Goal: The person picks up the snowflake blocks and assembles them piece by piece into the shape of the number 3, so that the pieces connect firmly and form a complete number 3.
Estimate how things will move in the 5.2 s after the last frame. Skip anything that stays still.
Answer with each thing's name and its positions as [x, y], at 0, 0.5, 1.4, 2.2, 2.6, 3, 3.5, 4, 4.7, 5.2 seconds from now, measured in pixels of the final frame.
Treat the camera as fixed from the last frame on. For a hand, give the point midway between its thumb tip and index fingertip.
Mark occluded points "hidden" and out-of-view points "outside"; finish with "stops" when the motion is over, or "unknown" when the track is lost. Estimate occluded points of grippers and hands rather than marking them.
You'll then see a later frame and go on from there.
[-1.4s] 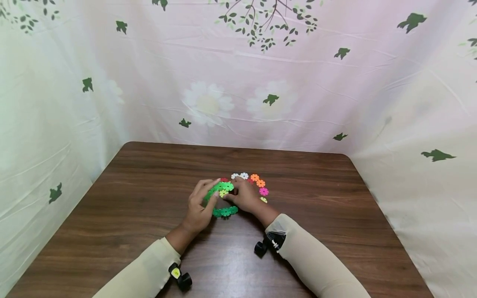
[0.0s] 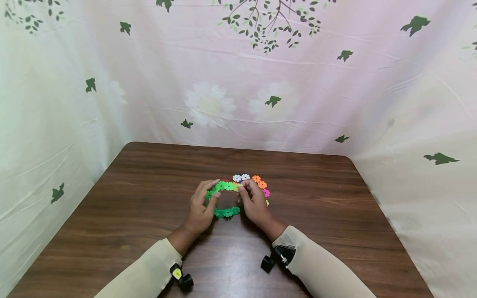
green snowflake block chain: [212, 195] [213, 195] [211, 195] [212, 195] [213, 195] [213, 196] [218, 202] [225, 198] [216, 203] [216, 204]
left hand: [221, 188] [222, 189] [222, 190] [223, 193] [224, 195] [225, 194] [222, 189] [228, 192] [230, 197] [230, 198]
right hand: [242, 190] [247, 188] [245, 187] [241, 191] [242, 191] [241, 190] [241, 186] [244, 179] [259, 188] [263, 194]

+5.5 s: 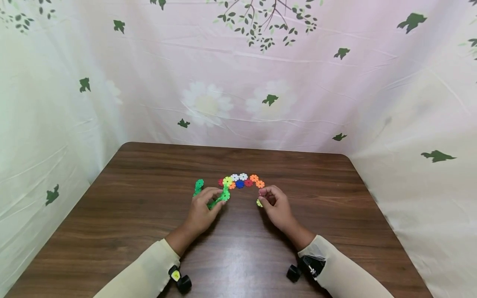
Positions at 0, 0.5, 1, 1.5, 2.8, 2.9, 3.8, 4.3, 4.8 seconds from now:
yellow snowflake block: [259, 203] [261, 201] [262, 202] [252, 202] [233, 202] [233, 202] [230, 204] [228, 202] [226, 200]
right hand: [263, 197] [264, 203] [264, 204] [254, 206] [236, 207] [236, 207] [233, 209] [234, 206] [237, 204]

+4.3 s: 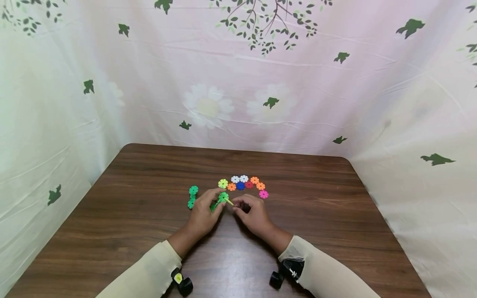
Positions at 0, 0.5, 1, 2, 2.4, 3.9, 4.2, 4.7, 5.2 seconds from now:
pink snowflake block: [264, 195] [264, 195] [264, 195] [264, 194] [264, 194] [247, 196] [242, 200] [235, 206] [235, 206]
right hand: [235, 208] [238, 205] [245, 198] [264, 195] [266, 196] [249, 198] [244, 203] [237, 208] [237, 210]

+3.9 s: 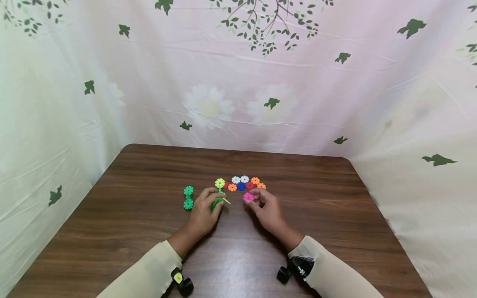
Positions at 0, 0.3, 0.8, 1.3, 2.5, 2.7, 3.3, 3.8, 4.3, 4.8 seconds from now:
pink snowflake block: [248, 197] [243, 201] [236, 207] stops
right hand: [250, 199] [245, 203] [238, 209] stops

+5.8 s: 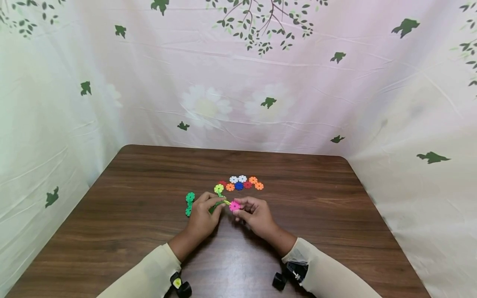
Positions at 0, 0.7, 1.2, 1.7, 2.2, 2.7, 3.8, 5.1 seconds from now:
green snowflake block chain: [211, 209] [212, 209] [213, 208] [196, 206] [193, 208] [194, 207] [190, 205] [191, 202]
pink snowflake block: [234, 206] [233, 207] [232, 205] [231, 207] [230, 206] [229, 207] [221, 204] [221, 204]
right hand: [236, 209] [235, 209] [237, 205] [237, 209] [237, 210] [236, 211] [242, 198] [238, 186]

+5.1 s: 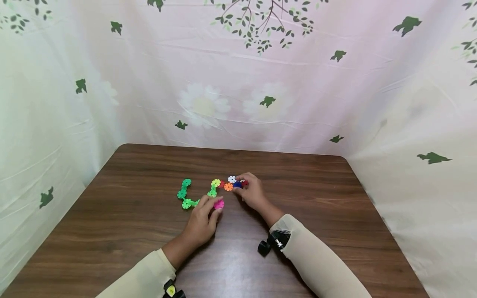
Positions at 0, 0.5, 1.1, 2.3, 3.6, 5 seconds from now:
blue snowflake block: [238, 185] [237, 186] [237, 187] [237, 189] [227, 197] [227, 201]
right hand: [237, 186] [238, 187] [238, 188] [239, 192] [233, 202] [231, 206]

